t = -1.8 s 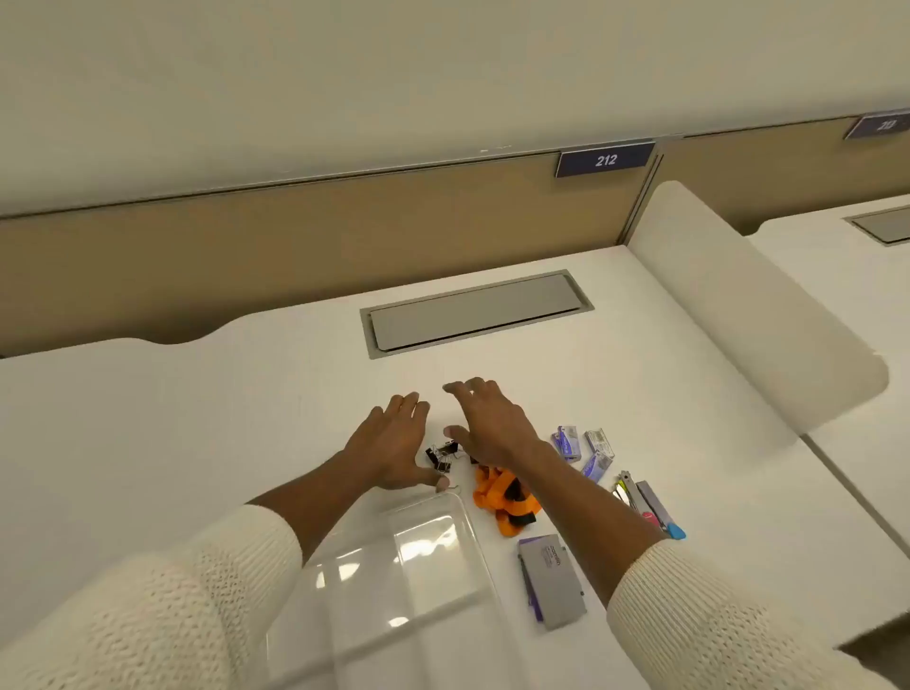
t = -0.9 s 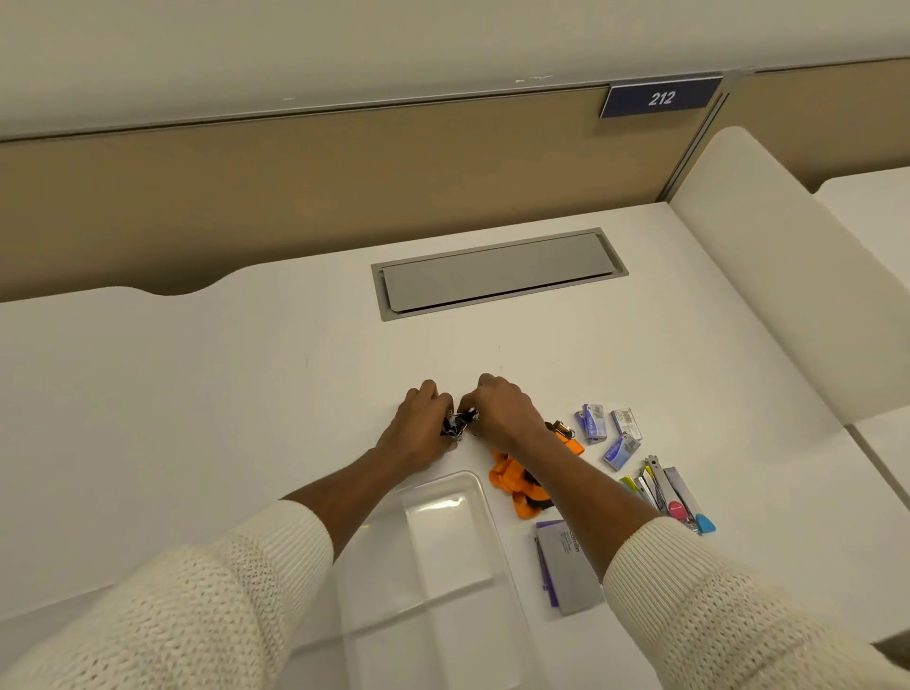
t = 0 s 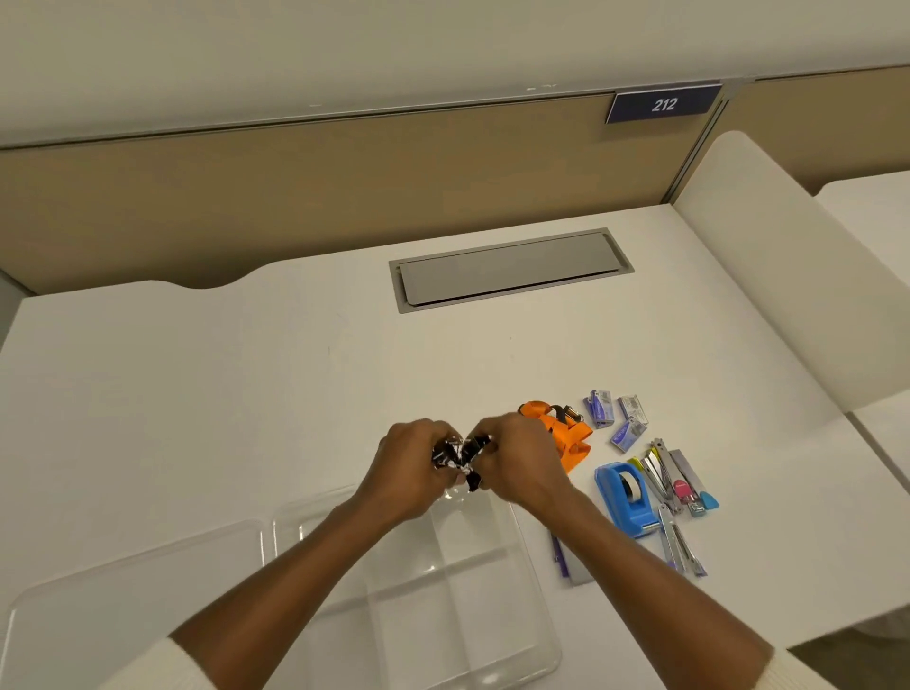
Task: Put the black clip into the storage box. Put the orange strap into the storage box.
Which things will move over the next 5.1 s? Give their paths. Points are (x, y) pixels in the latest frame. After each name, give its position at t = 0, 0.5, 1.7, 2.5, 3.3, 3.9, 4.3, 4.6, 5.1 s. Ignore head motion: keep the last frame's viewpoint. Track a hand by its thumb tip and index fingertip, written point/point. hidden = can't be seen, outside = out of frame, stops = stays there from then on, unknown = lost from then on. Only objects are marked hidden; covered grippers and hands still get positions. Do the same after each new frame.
bunch of black binder clips: (461, 455) (468, 508) stops
orange strap: (559, 432) (559, 432) (542, 432) (440, 464) (389, 545) (395, 539) (401, 530) (408, 534) (397, 533)
left hand: (462, 475)/(461, 448) (453, 510)/(460, 477) (525, 443)/(535, 414) (418, 460)/(421, 429) (372, 550)/(374, 501) (383, 550)/(384, 538) (383, 576)/(382, 539) (373, 584)/(381, 546) (578, 557)/(558, 513)
right hand: (485, 460)/(467, 450) (474, 499)/(472, 466) (525, 442)/(551, 417) (435, 475)/(442, 453) (407, 556)/(402, 498) (420, 558)/(407, 557) (438, 580)/(416, 581) (438, 552)/(421, 554) (621, 503)/(635, 464)

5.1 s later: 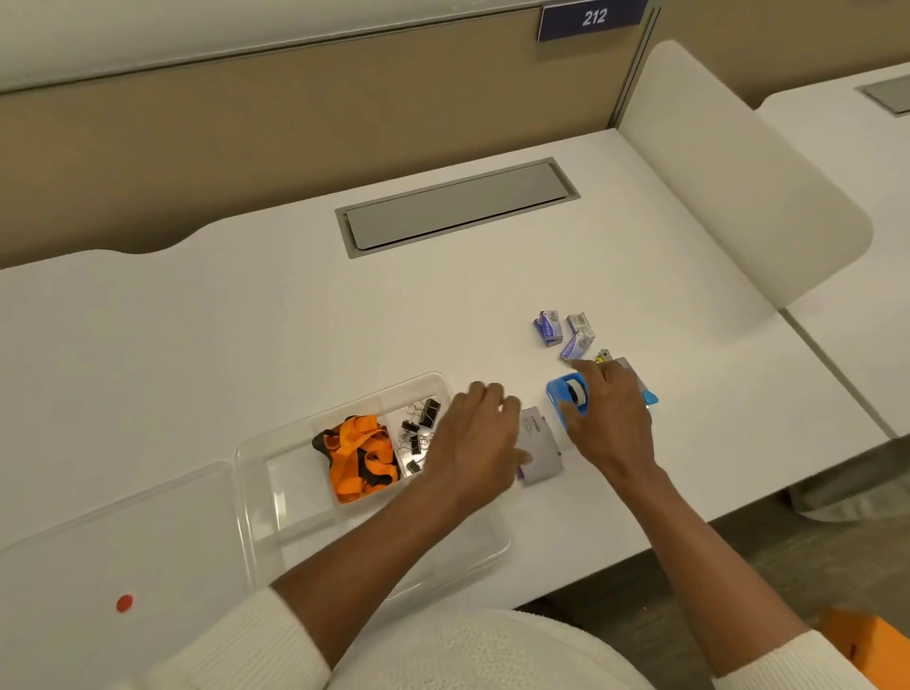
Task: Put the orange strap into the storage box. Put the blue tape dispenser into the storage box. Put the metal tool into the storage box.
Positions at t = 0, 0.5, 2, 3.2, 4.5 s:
blue tape dispenser: (569, 398) (563, 399) (435, 506) hidden hidden
gray and purple cards: (537, 445) (554, 461) (408, 543) hidden hidden
metal staplers with yellow and purple ends: (600, 401) (600, 401) (600, 401) (617, 397) (624, 364)
metal staplers with pink and blue ends: (638, 386) (638, 386) (638, 386) (632, 376) (666, 379)
left hand: (522, 450)/(502, 416) (536, 480)/(539, 423) (419, 590)/(414, 494) (658, 419)/(611, 421) (625, 387)/(587, 356)
right hand: (564, 404)/(575, 368) (562, 420)/(574, 372) (432, 532)/(432, 478) (617, 371)/(634, 363) (662, 392)/(673, 376)

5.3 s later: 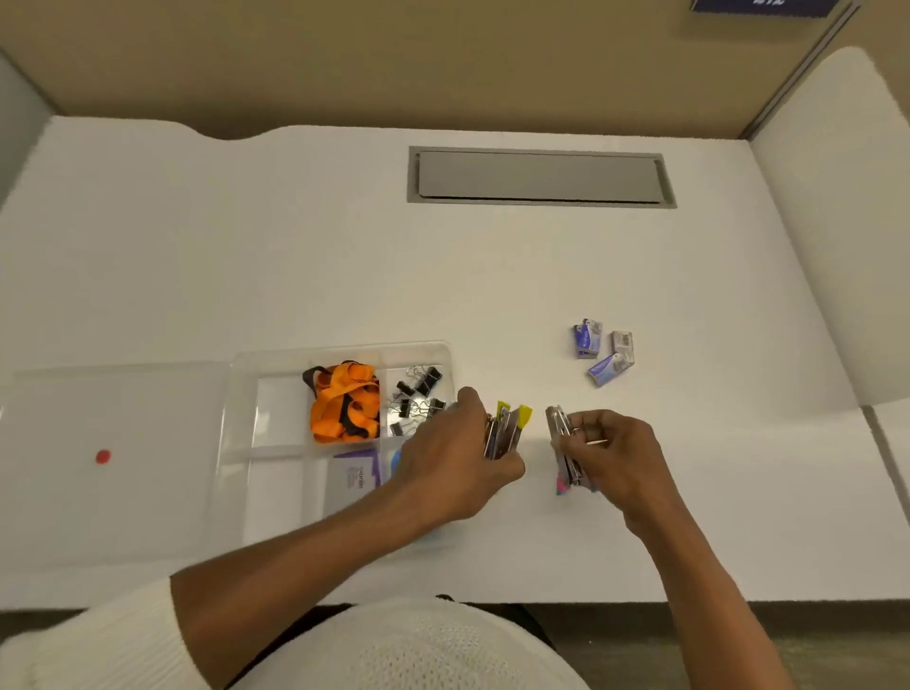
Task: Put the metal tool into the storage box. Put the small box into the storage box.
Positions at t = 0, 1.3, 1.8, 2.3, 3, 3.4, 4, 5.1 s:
metal staplers with yellow and purple ends: (505, 430) hidden (245, 510) stops
metal staplers with pink and blue ends: (566, 448) (294, 491) (288, 495) (266, 497) (267, 492) (270, 497) (279, 501) (279, 501)
left hand: (522, 453)/(484, 431) (258, 518)/(262, 482) (217, 472)/(197, 478) (219, 471)/(193, 483) (219, 472)/(198, 484) (219, 473)/(197, 486) (371, 392)/(347, 388) (575, 362)/(581, 353)
right hand: (559, 437)/(565, 428) (275, 475)/(295, 467) (264, 478)/(289, 460) (239, 515)/(270, 455) (239, 546)/(228, 522) (238, 537)/(241, 521) (501, 404)/(508, 391) (591, 383)/(606, 358)

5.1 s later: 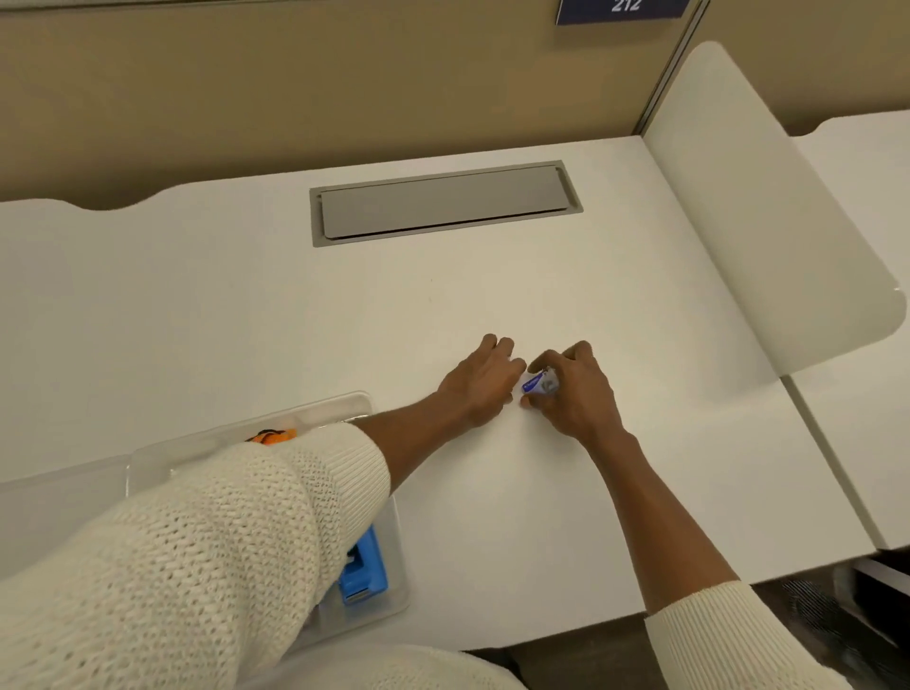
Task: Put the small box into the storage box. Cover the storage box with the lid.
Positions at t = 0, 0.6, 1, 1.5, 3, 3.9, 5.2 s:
small purple staple box: hidden (409, 421) (185, 486) (170, 513) (181, 495) stops
small purple and white staple boxes: (540, 383) (454, 386) (225, 456) (190, 509) (197, 495) (206, 474) (211, 476)
clear plastic lid with red dot: (57, 519) (57, 519) (57, 519) (57, 519) (57, 519) (57, 519) (35, 580)
left hand: (502, 386)/(507, 376) (405, 432)/(410, 401) (186, 507)/(174, 477) (159, 540)/(146, 491) (114, 557)/(108, 559) (104, 553)/(88, 568) outside
right hand: (522, 404)/(533, 375) (444, 393)/(438, 374) (196, 490)/(207, 436) (179, 513)/(172, 477) (192, 500)/(206, 489) (221, 514)/(207, 505) outside/(25, 545)

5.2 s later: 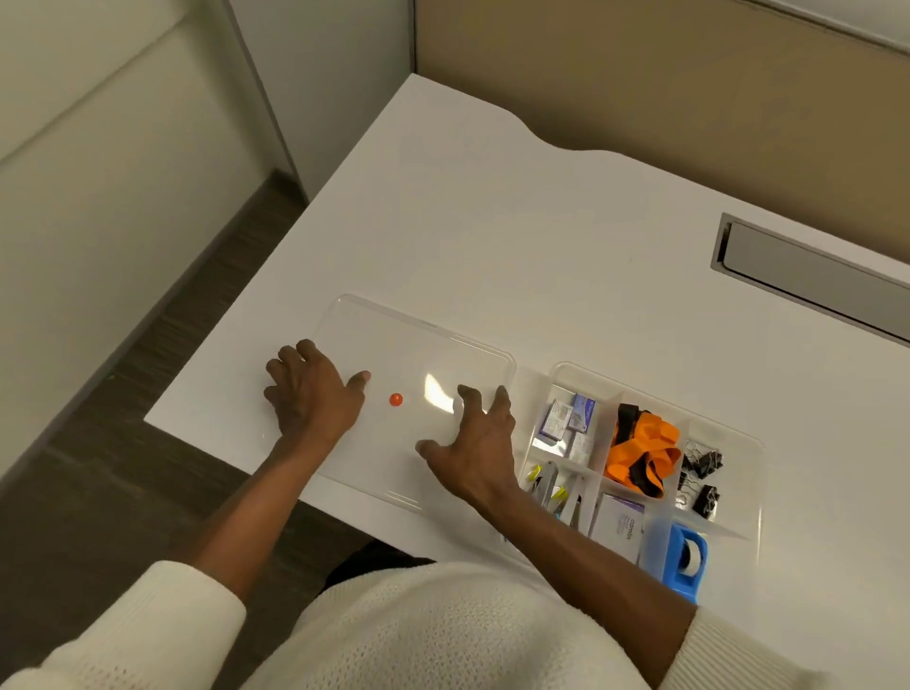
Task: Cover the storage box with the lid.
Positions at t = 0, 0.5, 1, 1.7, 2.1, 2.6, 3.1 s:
clear plastic lid with red dot: (394, 401) (416, 370) (607, 470) (643, 496) stops
left hand: (365, 376)/(306, 358) (365, 333)/(310, 331) (543, 443)/(485, 409) (586, 483)/(537, 430) (593, 495)/(533, 421) (586, 497)/(533, 421) (627, 461)/(584, 376)
right hand: (422, 441)/(463, 388) (475, 386)/(512, 342) (702, 482)/(731, 451) (691, 535)/(739, 500) (698, 542)/(744, 500) (695, 538)/(744, 498) (699, 494)/(758, 450)

